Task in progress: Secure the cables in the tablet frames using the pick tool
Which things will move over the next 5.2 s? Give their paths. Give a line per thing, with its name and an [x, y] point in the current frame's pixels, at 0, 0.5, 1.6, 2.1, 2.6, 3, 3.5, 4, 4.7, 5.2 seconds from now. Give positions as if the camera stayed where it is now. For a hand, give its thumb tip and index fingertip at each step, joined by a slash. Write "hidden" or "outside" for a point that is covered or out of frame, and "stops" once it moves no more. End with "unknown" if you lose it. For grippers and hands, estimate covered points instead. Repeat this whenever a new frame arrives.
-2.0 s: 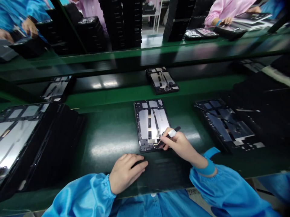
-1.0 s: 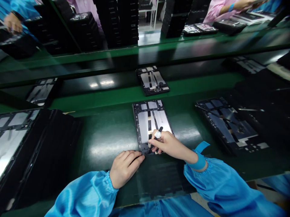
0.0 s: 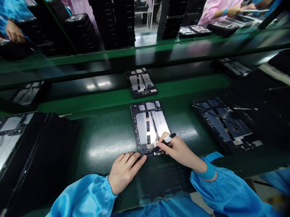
black pick tool with white tape: [166, 140] [165, 141] [172, 139] [201, 132] [176, 130] [181, 128] [181, 140] [163, 157] [157, 158] [157, 160]
open tablet frame with silver interior: [150, 127] [150, 127] [151, 128] [169, 103] [152, 75] stops
open tablet frame with silver interior: [141, 83] [141, 83] [141, 83] [141, 83] [117, 86] [121, 103] [148, 135] [150, 132] [150, 128] [150, 128]
left hand: [137, 163]/[145, 156] [138, 163]/[145, 156] [140, 160]/[148, 154] [161, 126]/[161, 122] [110, 85]/[106, 84] [107, 101]/[106, 103] [130, 156]/[130, 140] [142, 159]/[143, 157] [145, 161]/[148, 158] [145, 160]/[145, 159]
right hand: [157, 143]/[159, 146] [157, 143]/[158, 148] [163, 136]/[165, 141] [198, 126]/[191, 127] [169, 127]/[164, 127] [174, 124]/[168, 123] [173, 135]/[168, 128] [163, 152]/[152, 145] [148, 156]/[142, 152] [151, 155]/[143, 153]

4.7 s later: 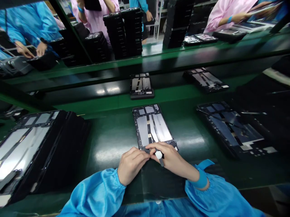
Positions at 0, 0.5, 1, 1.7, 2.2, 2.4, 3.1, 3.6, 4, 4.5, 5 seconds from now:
black pick tool with white tape: [159, 156] [159, 158] [157, 159] [171, 153] [168, 159] [174, 158] [167, 163] [166, 160] [168, 158] [156, 137] [155, 137]
left hand: [148, 158]/[151, 155] [148, 158]/[148, 157] [140, 161]/[148, 157] [142, 161]/[149, 156] [142, 161]/[149, 156] [142, 161]/[149, 156] [140, 162]/[147, 158] [149, 185]/[157, 181] [149, 184]/[157, 180] [143, 164]/[146, 160] [143, 164]/[146, 160]
right hand: [151, 154]/[145, 149] [154, 154]/[146, 150] [157, 154]/[145, 151] [160, 152]/[153, 146] [159, 157]/[158, 158] [162, 154]/[162, 158] [158, 162]/[154, 161] [156, 166]/[160, 167] [157, 161]/[162, 163] [146, 146]/[151, 146] [146, 146]/[151, 146]

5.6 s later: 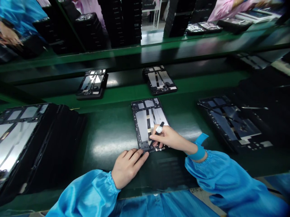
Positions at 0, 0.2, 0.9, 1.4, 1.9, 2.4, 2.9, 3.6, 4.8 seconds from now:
black pick tool with white tape: [158, 131] [166, 135] [167, 136] [176, 133] [149, 118] [159, 94] [182, 120] [160, 151] [159, 150]
open tablet frame with silver interior: [150, 124] [150, 124] [150, 124] [152, 124] [118, 114] [95, 78] stops
open tablet frame with silver interior: [160, 80] [160, 80] [160, 80] [160, 80] [160, 80] [160, 80] [153, 109] [156, 123] [152, 123]
left hand: [140, 160]/[147, 153] [140, 159]/[148, 153] [140, 158]/[149, 152] [146, 156]/[152, 151] [128, 134]/[129, 126] [121, 99]/[120, 89] [133, 128]/[135, 120] [149, 154]/[150, 151] [141, 156]/[150, 151]
right hand: [149, 138]/[153, 138] [156, 138]/[160, 139] [157, 139]/[162, 141] [165, 130]/[169, 134] [142, 117]/[139, 117] [157, 93]/[156, 90] [176, 115]/[172, 112] [155, 147]/[149, 148] [158, 148]/[147, 143]

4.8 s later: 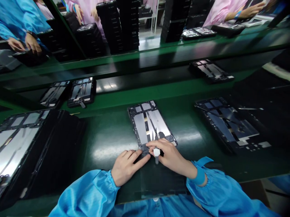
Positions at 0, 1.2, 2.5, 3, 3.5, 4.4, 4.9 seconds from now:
black pick tool with white tape: [157, 153] [175, 151] [168, 157] [155, 134] [154, 134] [164, 137] [164, 136]
left hand: [140, 159]/[148, 154] [142, 158]/[148, 154] [153, 186]/[158, 178] [142, 162]/[146, 158] [142, 161]/[146, 157] [141, 160]/[148, 155] [141, 160]/[149, 154]
right hand: [157, 151]/[145, 146] [166, 150]/[164, 151] [158, 160]/[161, 164] [146, 142]/[150, 141] [146, 142]/[149, 142] [156, 141]/[158, 145] [156, 140]/[159, 144]

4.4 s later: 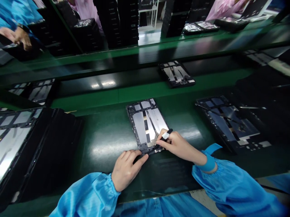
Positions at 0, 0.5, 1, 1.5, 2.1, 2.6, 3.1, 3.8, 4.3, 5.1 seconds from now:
black pick tool with white tape: [164, 137] [165, 136] [165, 136] [159, 121] [174, 87] [176, 107] [193, 148] [163, 155] [162, 154] [159, 158]
open tablet frame with silver interior: [147, 125] [147, 125] [147, 125] [139, 121] [63, 97] stops
open tablet frame with silver interior: [176, 74] [176, 74] [176, 74] [176, 74] [158, 75] [155, 100] [156, 130] [156, 126] stops
left hand: [140, 160]/[147, 155] [140, 160]/[149, 154] [146, 158]/[153, 151] [147, 143]/[148, 135] [145, 97]/[147, 88] [148, 121]/[142, 108] [144, 158]/[144, 144] [150, 153]/[151, 154] [149, 154]/[150, 155] [141, 164]/[149, 156]
right hand: [156, 141]/[158, 145] [156, 140]/[158, 144] [157, 139]/[160, 144] [159, 116]/[153, 118] [173, 88]/[174, 82] [171, 109]/[171, 102] [178, 150]/[175, 140] [155, 152]/[150, 150] [154, 152]/[149, 149] [157, 154]/[147, 150]

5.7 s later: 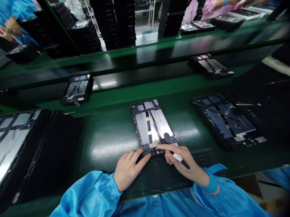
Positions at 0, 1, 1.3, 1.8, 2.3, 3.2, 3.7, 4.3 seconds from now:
black pick tool with white tape: [177, 157] [178, 157] [171, 163] [173, 160] [163, 159] [156, 135] stops
left hand: [141, 160]/[149, 153] [140, 161]/[148, 155] [140, 161]/[148, 156] [150, 187]/[156, 181] [150, 185]/[157, 179] [143, 162]/[147, 158] [143, 162]/[147, 158] [141, 164]/[148, 157]
right hand: [165, 153]/[155, 148] [168, 155]/[162, 153] [162, 163]/[155, 161] [162, 164]/[161, 165] [154, 166]/[158, 167] [148, 143]/[152, 144] stops

